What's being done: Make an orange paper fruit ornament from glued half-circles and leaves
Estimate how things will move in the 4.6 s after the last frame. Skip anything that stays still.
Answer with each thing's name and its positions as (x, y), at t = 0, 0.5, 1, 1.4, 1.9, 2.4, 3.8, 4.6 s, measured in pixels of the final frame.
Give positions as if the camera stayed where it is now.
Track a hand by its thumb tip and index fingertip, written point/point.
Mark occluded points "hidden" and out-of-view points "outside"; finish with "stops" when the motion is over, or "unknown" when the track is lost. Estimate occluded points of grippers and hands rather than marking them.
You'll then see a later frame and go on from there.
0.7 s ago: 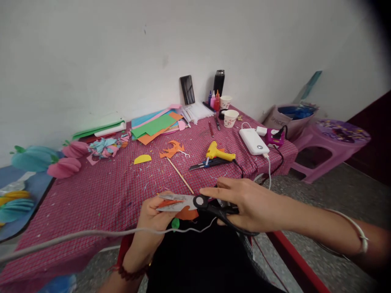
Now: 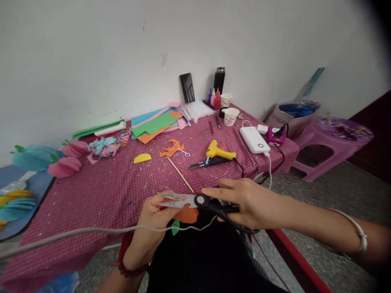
black-handled scissors: (204, 202) (203, 200) (208, 190) (210, 188) (202, 198) (198, 199) (175, 158) (151, 158)
orange paper fruit ornament with green leaves: (183, 214) (181, 213) (175, 207) (173, 205) (175, 214) (178, 215) (167, 203) (139, 190)
left hand: (186, 203)/(183, 199) (185, 202)/(182, 197) (176, 199)/(172, 198) (172, 200)/(172, 198) (173, 201)/(176, 196) (177, 202)/(179, 209) (161, 189)/(163, 188) (134, 175)/(134, 179)
right hand: (223, 213)/(201, 193) (222, 207)/(201, 191) (218, 214)/(199, 186) (222, 208)/(204, 178) (217, 209)/(197, 186) (212, 216)/(194, 189) (184, 165)/(175, 157) (157, 164)/(153, 162)

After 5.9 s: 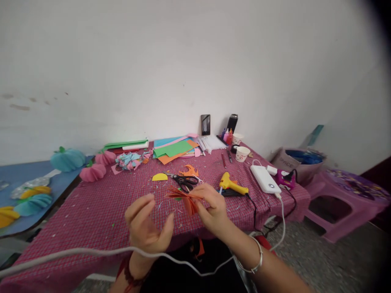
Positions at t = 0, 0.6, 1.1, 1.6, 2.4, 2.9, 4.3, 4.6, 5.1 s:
orange paper fruit ornament with green leaves: (187, 200) (187, 203) (189, 202) (190, 198) (191, 205) (193, 205) (187, 215) (188, 218) (186, 209)
left hand: (169, 211)/(155, 199) (170, 210)/(166, 197) (172, 211)/(172, 201) (175, 212)/(177, 205) (190, 232)/(189, 199) (189, 209)/(191, 203) (182, 203)/(179, 209) (192, 216)/(187, 216) (184, 202)/(179, 203)
right hand: (196, 197)/(188, 199) (200, 204)/(191, 204) (202, 202)/(193, 202) (202, 201)/(195, 200) (195, 206)/(191, 208) (192, 207)/(196, 192) (190, 210)/(197, 212) (191, 209)/(197, 212) (195, 200)/(198, 204)

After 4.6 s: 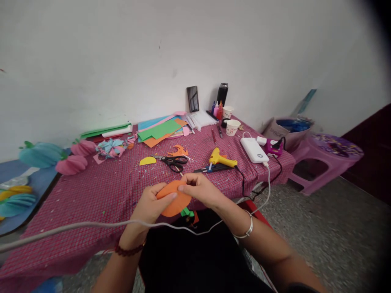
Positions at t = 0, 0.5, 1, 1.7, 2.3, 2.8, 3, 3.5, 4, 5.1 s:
orange paper fruit ornament with green leaves: (174, 198) (171, 189) (172, 192) (175, 190) (177, 184) (179, 194) (181, 198) (183, 201) (178, 205) (183, 210)
left hand: (178, 195)/(175, 195) (168, 183)/(164, 185) (174, 186)/(170, 179) (174, 183)/(174, 176) (158, 176)/(174, 179) (178, 201)/(171, 191) (176, 200)/(175, 206) (177, 199)/(176, 207) (175, 197)/(173, 205) (180, 204)/(181, 213)
right hand: (175, 190)/(183, 191) (179, 180)/(184, 182) (175, 188)/(177, 190) (183, 211)/(170, 177) (184, 181)/(191, 184) (187, 195)/(194, 197) (184, 202)/(189, 200) (184, 198)/(195, 202) (186, 197)/(193, 203) (186, 201)/(188, 208)

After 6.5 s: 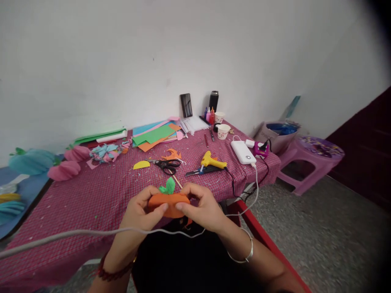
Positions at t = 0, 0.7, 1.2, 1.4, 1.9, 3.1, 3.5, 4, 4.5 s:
black-handled scissors: (164, 164) (164, 164) (160, 165) (159, 165) (159, 165) (171, 196) (170, 195) (171, 196) (175, 195)
orange paper fruit ornament with green leaves: (169, 203) (165, 203) (135, 198) (128, 197) (125, 198) (142, 200) (143, 200) (146, 203) (150, 203)
left hand: (166, 205)/(162, 204) (170, 201)/(169, 201) (136, 188)/(129, 192) (129, 188)/(122, 191) (130, 191)/(128, 188) (150, 197)/(148, 193) (150, 194)/(148, 192) (152, 196)/(149, 192) (153, 199)/(151, 192)
right hand: (175, 206)/(181, 205) (174, 200)/(179, 208) (172, 168)/(169, 164) (166, 170)/(165, 163) (167, 169)/(166, 163) (184, 222)/(169, 192) (183, 221)/(167, 192) (185, 211)/(170, 190) (194, 205)/(176, 188)

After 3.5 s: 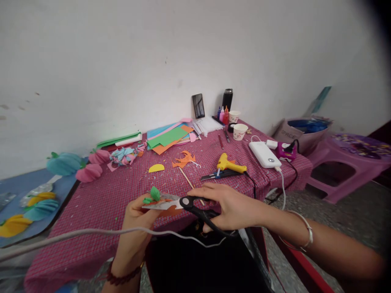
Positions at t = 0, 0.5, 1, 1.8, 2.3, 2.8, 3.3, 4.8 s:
black-handled scissors: (190, 204) (191, 205) (196, 204) (196, 206) (197, 208) (197, 208) (199, 206) (204, 206)
orange paper fruit ornament with green leaves: (162, 207) (165, 211) (168, 210) (170, 212) (170, 212) (171, 213) (173, 216) (180, 216)
left hand: (168, 201)/(166, 199) (170, 203)/(167, 198) (171, 206)/(169, 198) (173, 206)/(169, 198) (173, 207)/(169, 201) (172, 207)/(169, 203) (178, 206)/(172, 200) (185, 207)/(180, 199)
right hand: (204, 232)/(186, 200) (205, 221)/(189, 197) (215, 215)/(194, 195) (213, 222)/(193, 198) (212, 232)/(192, 202) (211, 233)/(193, 202) (217, 218)/(197, 198) (221, 219)/(202, 196)

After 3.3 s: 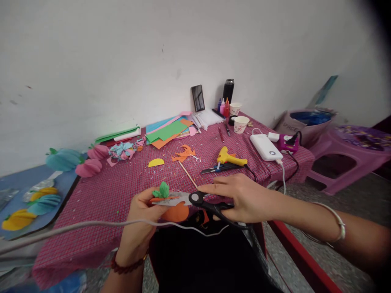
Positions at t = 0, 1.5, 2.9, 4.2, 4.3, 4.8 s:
black-handled scissors: (199, 200) (202, 199) (203, 199) (184, 164) (177, 162) (177, 166)
orange paper fruit ornament with green leaves: (172, 210) (179, 210) (182, 212) (149, 198) (148, 200) (154, 201)
left hand: (178, 200)/(172, 194) (184, 201)/(179, 193) (187, 201)/(181, 192) (149, 187)/(146, 185) (148, 189)/(145, 187) (158, 191)/(158, 189)
right hand: (217, 211)/(197, 192) (221, 212)/(201, 190) (221, 213)/(203, 189) (193, 171)/(184, 159) (185, 170)/(178, 159) (153, 190)/(161, 192)

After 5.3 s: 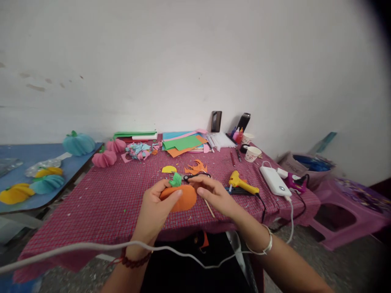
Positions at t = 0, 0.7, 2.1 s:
orange paper fruit ornament with green leaves: (180, 197) (199, 202) (200, 210)
left hand: (182, 190)/(180, 190) (186, 199)/(187, 190) (192, 207)/(197, 208)
right hand: (194, 190)/(189, 187) (208, 200)/(202, 197) (209, 209)/(202, 209)

